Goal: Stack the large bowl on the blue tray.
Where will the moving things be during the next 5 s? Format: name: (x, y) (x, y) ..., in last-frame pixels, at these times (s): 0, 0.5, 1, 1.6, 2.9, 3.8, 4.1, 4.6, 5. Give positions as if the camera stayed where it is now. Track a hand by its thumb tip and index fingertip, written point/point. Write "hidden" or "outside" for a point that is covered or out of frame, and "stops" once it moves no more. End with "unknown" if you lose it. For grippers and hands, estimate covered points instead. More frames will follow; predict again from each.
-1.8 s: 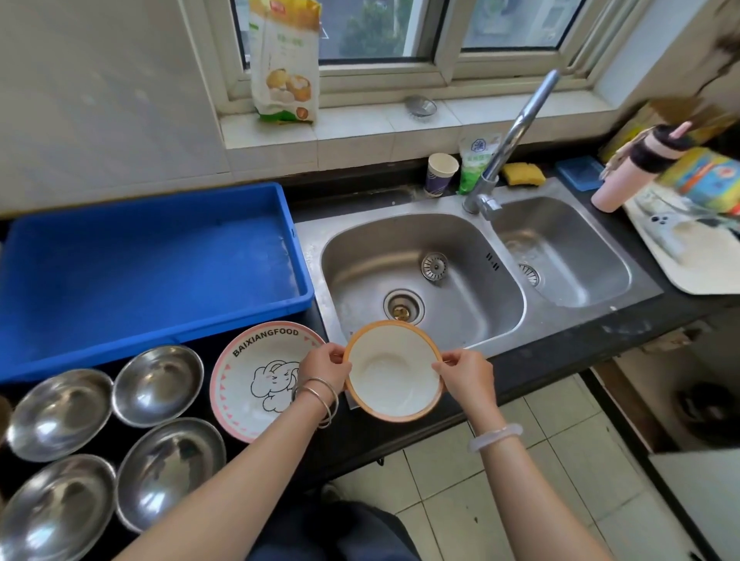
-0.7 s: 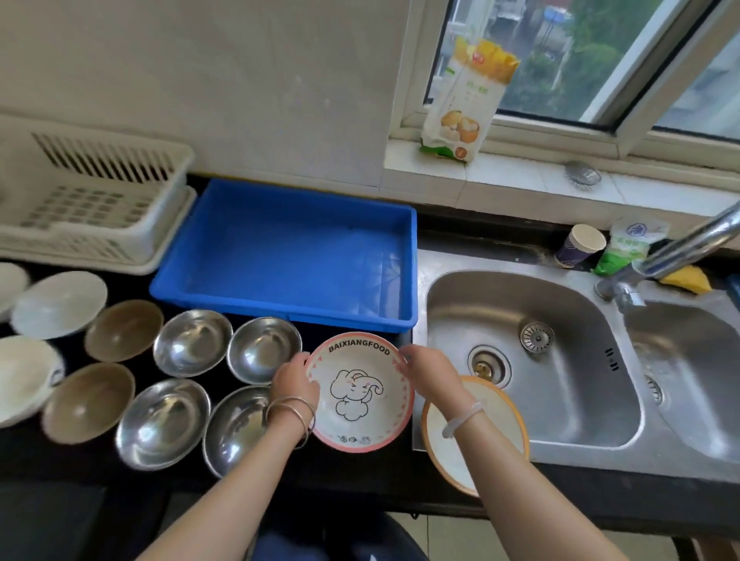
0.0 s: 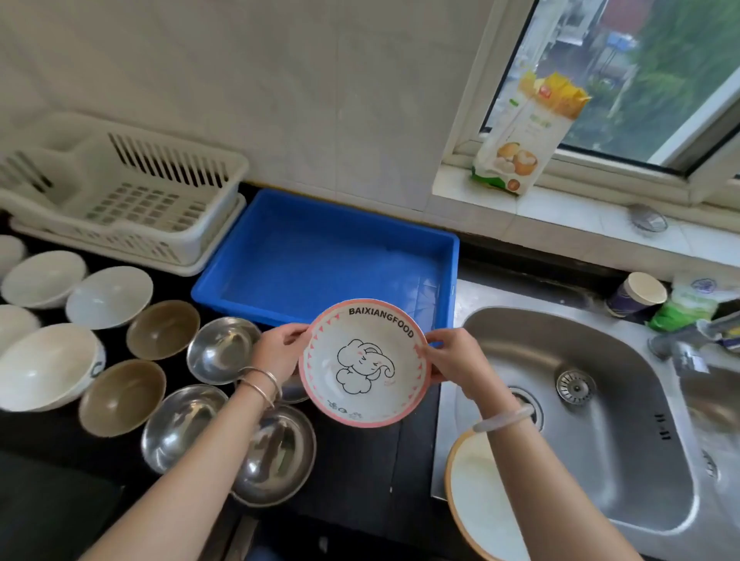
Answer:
large orange-rimmed bowl: (491, 497) (491, 497) (491, 497) (491, 497) (491, 497) (494, 489) (471, 416) (353, 275) (296, 219)
large pink-rimmed elephant bowl: (365, 362) (310, 264) (292, 256) (286, 253) (281, 247) stops
left hand: (315, 329)/(317, 329) (262, 266)/(273, 261) (253, 254)/(265, 250) (253, 261)/(259, 261) (296, 277)/(296, 271) (457, 454)/(465, 427) (434, 382)/(437, 372) (309, 269)/(312, 260) (256, 218)/(259, 207)
right hand: (419, 349)/(413, 347) (360, 274)/(356, 271) (335, 268)/(327, 266) (324, 266)/(319, 266) (347, 276)/(339, 277) (546, 497)/(544, 485) (522, 426)/(521, 419) (396, 281)/(395, 276) (337, 224)/(331, 225)

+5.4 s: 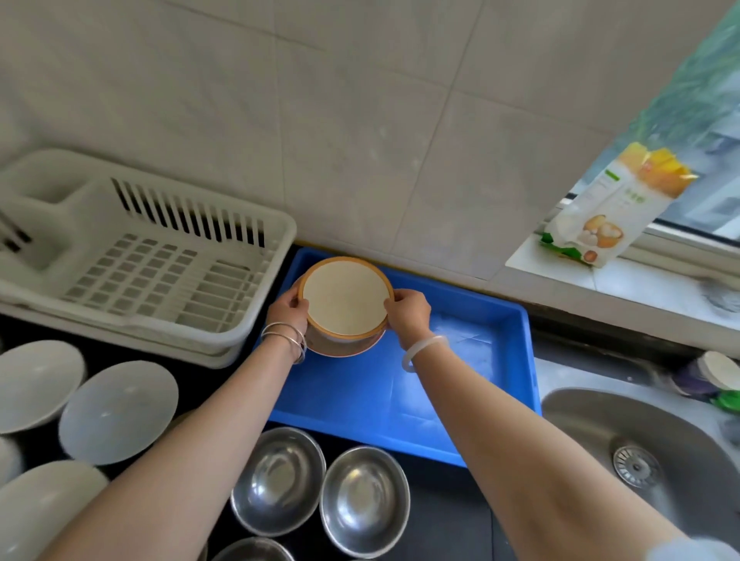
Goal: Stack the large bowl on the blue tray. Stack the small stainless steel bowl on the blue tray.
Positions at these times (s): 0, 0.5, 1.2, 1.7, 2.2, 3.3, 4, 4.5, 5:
small stainless steel bowl: (364, 501) (364, 501) (364, 501) (365, 498) (391, 499) (393, 539) (429, 409) (432, 364) (430, 338)
small stainless steel bowl: outside outside outside outside outside outside (431, 458) (430, 400) (428, 371)
left hand: (304, 299)/(305, 284) (298, 303)/(300, 290) (322, 427)/(322, 414) outside/(330, 545) (340, 553)/(339, 542) (354, 546)/(345, 510) (391, 400)/(391, 387) (400, 360)/(399, 351) (403, 341)/(402, 340)
right hand: (394, 310)/(385, 310) (383, 306)/(375, 312) (412, 371)/(401, 371) (402, 493)/(395, 493) (437, 502)/(422, 507) (425, 530)/(422, 514) (463, 405)/(456, 398) (465, 366)/(453, 367) (461, 346)/(451, 343)

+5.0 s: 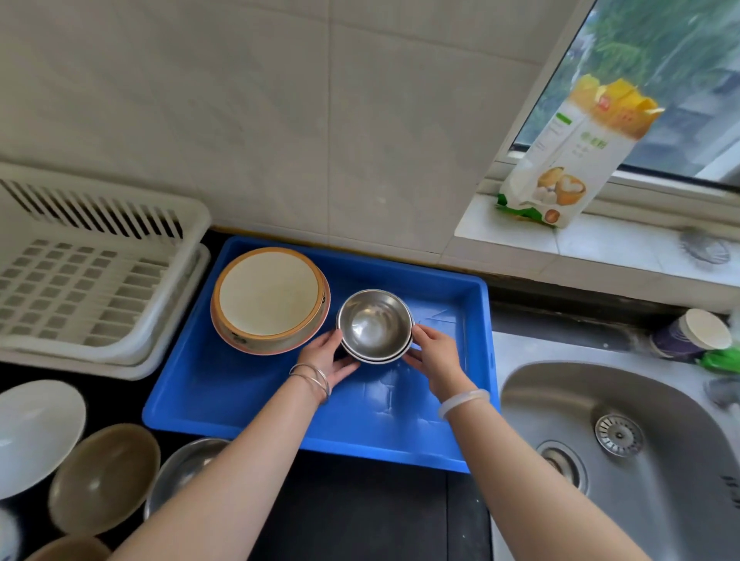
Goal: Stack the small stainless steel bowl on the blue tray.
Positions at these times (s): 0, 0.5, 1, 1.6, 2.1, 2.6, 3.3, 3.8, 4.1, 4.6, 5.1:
small stainless steel bowl: (375, 324) (376, 300) (374, 325) stops
small stainless steel bowl: (375, 360) (376, 335) (381, 337) stops
small stainless steel bowl: (183, 472) (183, 472) (183, 472) (183, 472) (206, 496) outside outside (269, 452) (359, 344) (386, 293) (378, 297)
small stainless steel bowl: outside outside outside outside outside outside outside (262, 546) (361, 396) (387, 324) (382, 325)
left hand: (344, 331)/(347, 329) (346, 315)/(350, 312) (346, 341)/(340, 334) (204, 555)/(206, 532) outside outside outside (223, 469)/(215, 466) (314, 351)/(324, 342) (351, 298)/(354, 293) (354, 308)/(344, 302)
right hand: (411, 329)/(400, 327) (409, 312)/(401, 309) (426, 329)/(412, 328) (269, 488)/(265, 482) (261, 491)/(246, 509) (243, 555)/outside outside/(239, 546) (314, 433)/(305, 431) (395, 343)/(393, 338) (418, 295)/(414, 294) (411, 296)/(405, 293)

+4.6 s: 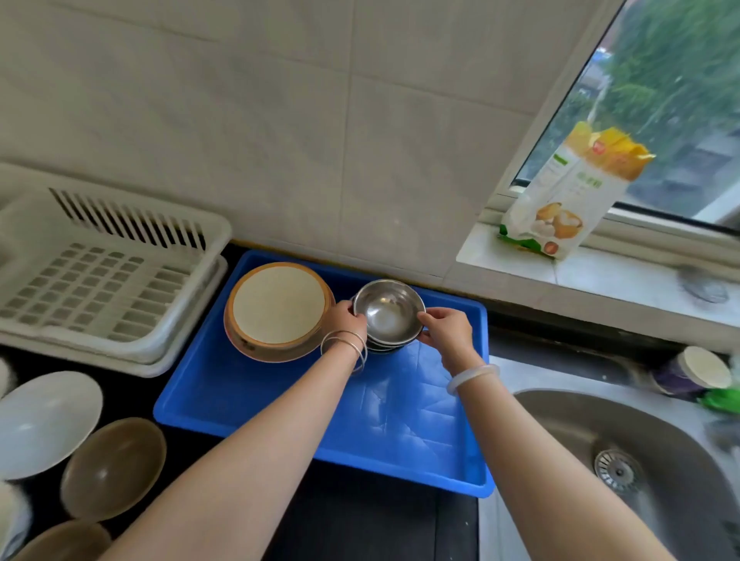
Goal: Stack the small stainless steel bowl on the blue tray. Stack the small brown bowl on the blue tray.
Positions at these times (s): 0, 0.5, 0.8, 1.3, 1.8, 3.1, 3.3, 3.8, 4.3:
small brown bowl: (113, 467) (113, 467) (113, 467) (113, 467) (113, 467) outside outside (154, 489) (409, 380)
small brown bowl: (64, 542) (64, 542) (64, 542) (64, 542) (64, 542) outside outside (181, 528) hidden
left hand: (355, 314)/(359, 309) (357, 323)/(349, 317) (359, 321)/(357, 320) (308, 382)/(305, 362) outside/(69, 554) outside outside (101, 514)/(101, 492) (378, 388)/(380, 379)
right hand: (419, 314)/(416, 313) (412, 316)/(407, 312) (412, 317)/(404, 319) (369, 367)/(358, 372) (182, 479)/(186, 473) (103, 555)/(107, 533) (104, 551)/(119, 518) (199, 477)/(185, 462) (435, 402)/(421, 391)

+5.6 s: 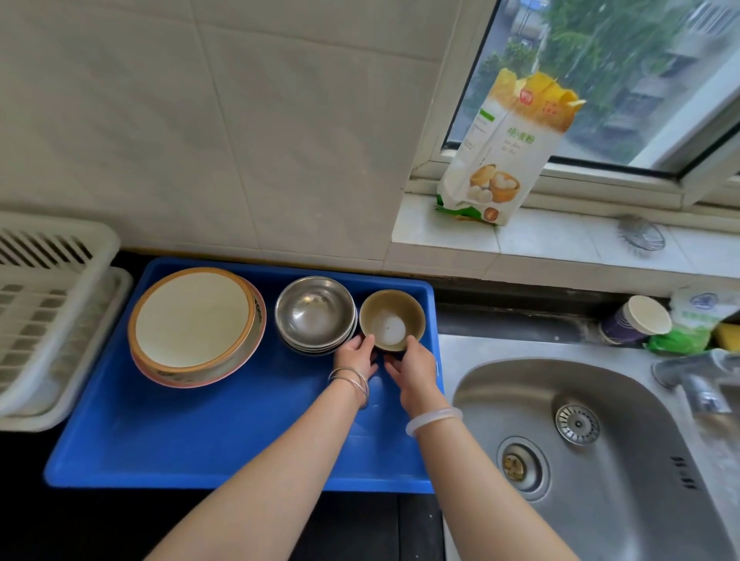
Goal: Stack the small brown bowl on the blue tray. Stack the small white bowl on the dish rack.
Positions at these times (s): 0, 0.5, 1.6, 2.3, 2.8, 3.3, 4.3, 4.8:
left hand: (371, 337)/(378, 331) (318, 379)/(323, 368) outside outside outside outside outside outside
right hand: (408, 340)/(398, 338) (376, 382)/(359, 381) outside outside outside outside outside outside

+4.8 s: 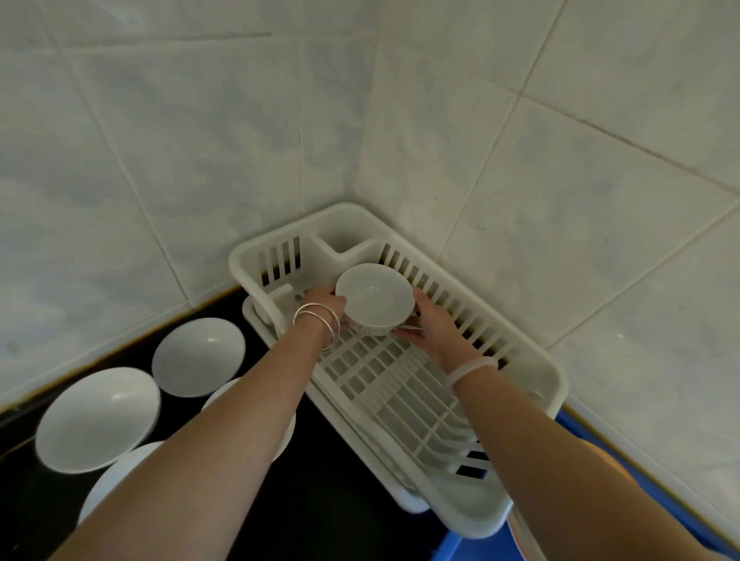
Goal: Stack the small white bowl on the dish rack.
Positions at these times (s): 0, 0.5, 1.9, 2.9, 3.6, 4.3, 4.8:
small white bowl: (277, 428) (277, 428) (225, 419) (156, 495) (349, 363) (460, 363) (456, 366)
small white bowl: (116, 480) (116, 480) (159, 498) (165, 550) (351, 418) (456, 403) (452, 406)
left hand: (341, 302)/(346, 296) (343, 294)/(345, 293) (91, 548)/(85, 508) (97, 537)/(97, 498) (291, 376)/(291, 340) (426, 371)/(430, 354) (421, 374)/(422, 349)
right hand: (409, 289)/(399, 300) (425, 296)/(412, 309) (250, 451)/(249, 442) (167, 499)/(192, 459) (395, 341)/(384, 356) (486, 323)/(485, 343) (485, 348)/(485, 360)

